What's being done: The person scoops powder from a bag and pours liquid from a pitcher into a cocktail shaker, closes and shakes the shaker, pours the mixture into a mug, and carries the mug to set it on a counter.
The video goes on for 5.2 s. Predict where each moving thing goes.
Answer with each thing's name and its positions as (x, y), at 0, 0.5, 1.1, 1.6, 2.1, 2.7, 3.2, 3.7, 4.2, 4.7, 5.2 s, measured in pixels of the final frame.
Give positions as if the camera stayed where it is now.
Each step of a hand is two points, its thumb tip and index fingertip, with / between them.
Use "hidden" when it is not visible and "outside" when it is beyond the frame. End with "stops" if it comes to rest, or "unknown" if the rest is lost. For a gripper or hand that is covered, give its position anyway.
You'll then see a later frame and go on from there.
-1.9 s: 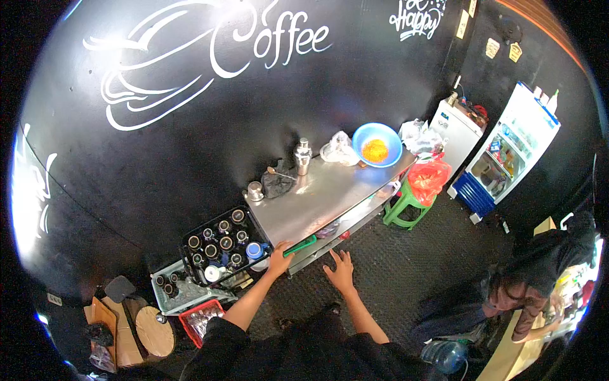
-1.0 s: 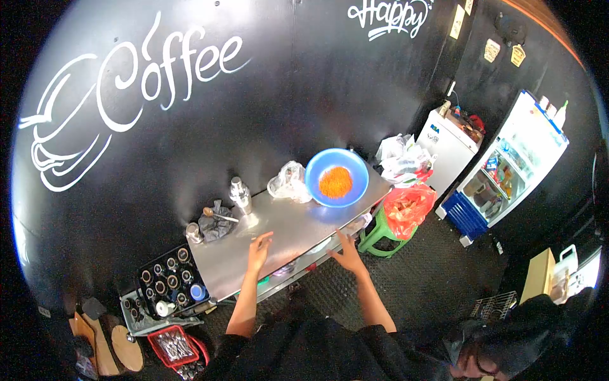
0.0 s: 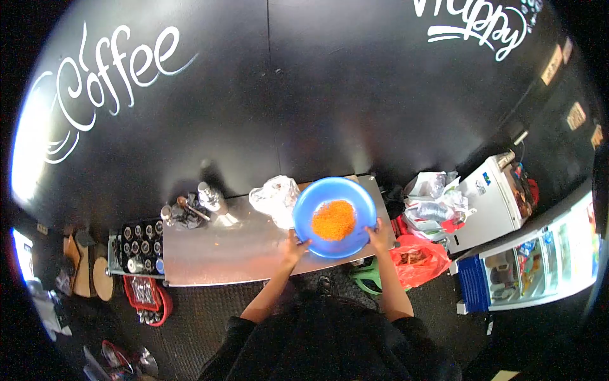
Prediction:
blue bowl of grated carrot: (334, 217) (361, 192) (332, 201) (327, 204) stops
metal spoon: (192, 209) (192, 209) (192, 209) (192, 209) (189, 208) (192, 214) (200, 220) (209, 216) (205, 210) (189, 213) (192, 213)
black plastic bag: (188, 214) (188, 214) (188, 214) (188, 214) (188, 214) (179, 217) (190, 225) (186, 224) (185, 224) (174, 223) (177, 226)
left hand: (311, 240)/(298, 232) (279, 248)/(278, 241) (222, 253)/(223, 249) (196, 251)/(198, 248) (187, 239)/(188, 235) (168, 221)/(167, 213) (181, 221)/(180, 216) (164, 224)/(161, 219) (169, 221)/(167, 220) (161, 218)/(161, 215) (161, 221)/(160, 224)
right hand: (364, 227)/(372, 218) (384, 216)/(392, 210) (342, 228)/(354, 226) (280, 236)/(290, 232) (191, 220)/(187, 208) (183, 216)/(186, 214) (193, 223)/(190, 220) (197, 220)/(201, 216) (190, 211)/(194, 211) (173, 212)/(175, 209) (180, 222)/(181, 209)

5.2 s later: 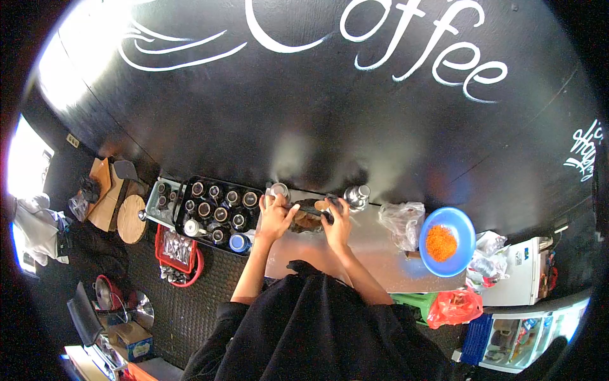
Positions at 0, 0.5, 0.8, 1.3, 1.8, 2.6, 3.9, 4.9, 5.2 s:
metal spoon: (327, 210) (329, 208) (342, 216) (340, 217) (338, 218) (330, 213) (340, 210) stops
black plastic bag: (305, 218) (305, 218) (305, 223) (306, 228) (313, 229) (307, 231) (318, 233) stops
clear bag of brown powder: (304, 220) (304, 216) (305, 217) (305, 223) (305, 222) (304, 222) (316, 221) stops
left hand: (296, 210)/(288, 211) (288, 219)/(292, 209) (285, 212)/(293, 212) (293, 214)/(297, 217) (309, 226)/(308, 217) (297, 216)/(296, 213) (307, 217)/(309, 207) (318, 215)/(321, 211) (319, 219)/(323, 215)
right hand: (319, 218)/(326, 204) (321, 207)/(324, 208) (323, 213)/(324, 215) (328, 216)/(325, 219) (321, 219)/(326, 219) (322, 223)/(330, 215) (332, 218)/(333, 216) (330, 217)/(328, 216) (334, 217)/(334, 216)

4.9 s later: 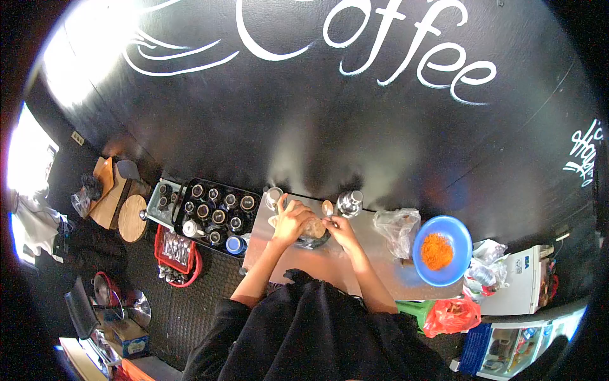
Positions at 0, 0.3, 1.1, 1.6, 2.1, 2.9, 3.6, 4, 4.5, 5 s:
blue bowl of grated carrot: (442, 251) (442, 251) (442, 251) (442, 251) (442, 251) (429, 254) (377, 258) (375, 244) stops
metal spoon: (330, 215) (335, 215) (339, 240) (330, 248) (329, 252) (330, 260) stops
left hand: (310, 218)/(313, 215) (310, 223)/(314, 219) (297, 237)/(293, 224) (307, 254)/(292, 233) (304, 257)/(294, 237) (395, 262)/(396, 246) (343, 266)/(341, 262) (339, 271)/(340, 266) (312, 266)/(315, 262) (245, 247)/(247, 238)
right hand: (322, 221)/(321, 220) (327, 222)/(327, 221) (340, 243)/(338, 239) (334, 249)/(332, 245) (335, 255)/(330, 250) (437, 279)/(444, 275) (400, 277)/(400, 270) (391, 264)/(395, 255) (387, 248)/(400, 239) (281, 232)/(282, 226)

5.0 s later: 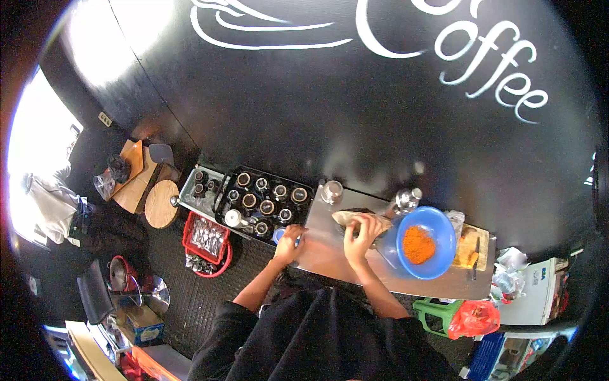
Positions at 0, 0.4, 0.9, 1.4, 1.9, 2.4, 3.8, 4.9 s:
metal spoon: (383, 255) (383, 255) (383, 255) (383, 255) (383, 255) (383, 255) (382, 257) (405, 236)
black mug with white interior: (262, 228) (262, 228) (260, 225) (261, 226) (266, 219) (325, 245) (362, 256) (362, 256)
left hand: (304, 239)/(306, 230) (264, 244)/(258, 228) (255, 255)/(252, 234) (247, 261)/(247, 252) (248, 216)/(259, 221) (315, 242)/(321, 240) (378, 223)/(383, 214) (379, 218)/(380, 216)
right hand: (354, 224)/(357, 218) (280, 235)/(279, 223) (261, 232)/(255, 220) (253, 228)/(252, 224) (273, 225)/(280, 223) (335, 257)/(343, 259) (385, 266)/(387, 264) (409, 250)/(409, 249)

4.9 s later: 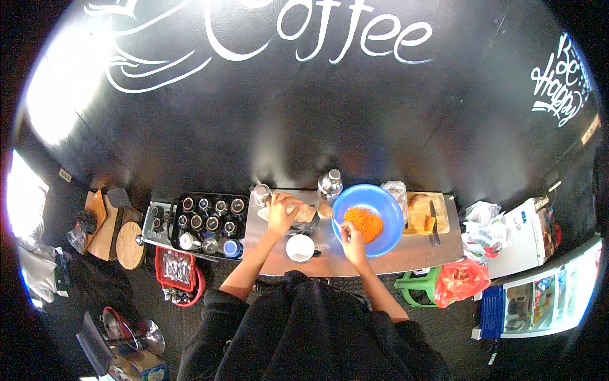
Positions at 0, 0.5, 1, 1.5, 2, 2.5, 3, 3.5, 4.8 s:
metal spoon: (332, 217) (322, 214) (321, 213) (319, 213) (317, 214) (313, 214) (311, 216) hidden (325, 209)
clear bag of brown powder: (298, 212) (299, 212) (299, 212) (300, 215) (298, 217) (297, 216) (296, 218) (287, 220) (294, 218)
left hand: (299, 206)/(300, 204) (300, 208)/(301, 205) (302, 207)/(301, 203) (303, 210)/(303, 206) (307, 215)/(307, 211) (300, 214)/(301, 209) (295, 216)/(297, 212) (280, 221)/(282, 215) (278, 212)/(283, 207)
right hand: (341, 230)/(341, 229) (331, 223)/(334, 218) (331, 220)/(334, 219) (330, 219)/(330, 214) (324, 219)/(324, 219) (323, 209)/(318, 209) (314, 219)/(313, 217) (303, 222)/(303, 221) (339, 199)/(335, 203)

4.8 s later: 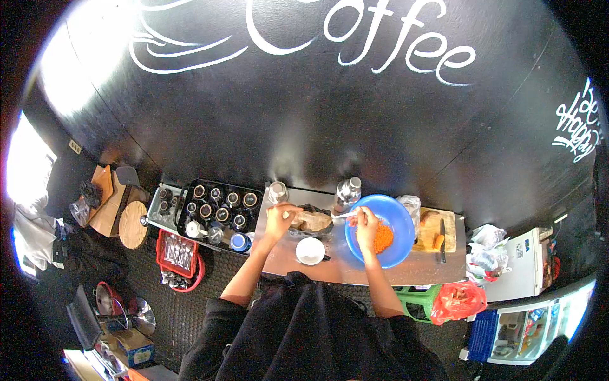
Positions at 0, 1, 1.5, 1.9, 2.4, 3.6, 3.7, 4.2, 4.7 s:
metal spoon: (342, 216) (349, 214) (347, 214) (344, 212) (346, 213) (348, 215) (348, 214) (349, 215) (355, 217)
right hand: (357, 208)/(352, 211) (370, 209)/(363, 213) (362, 208)/(356, 212) (360, 205)/(354, 208) (360, 207)/(354, 209) (366, 208)/(360, 211) (365, 208)/(360, 211) (366, 210)/(360, 213) (376, 212)/(370, 215)

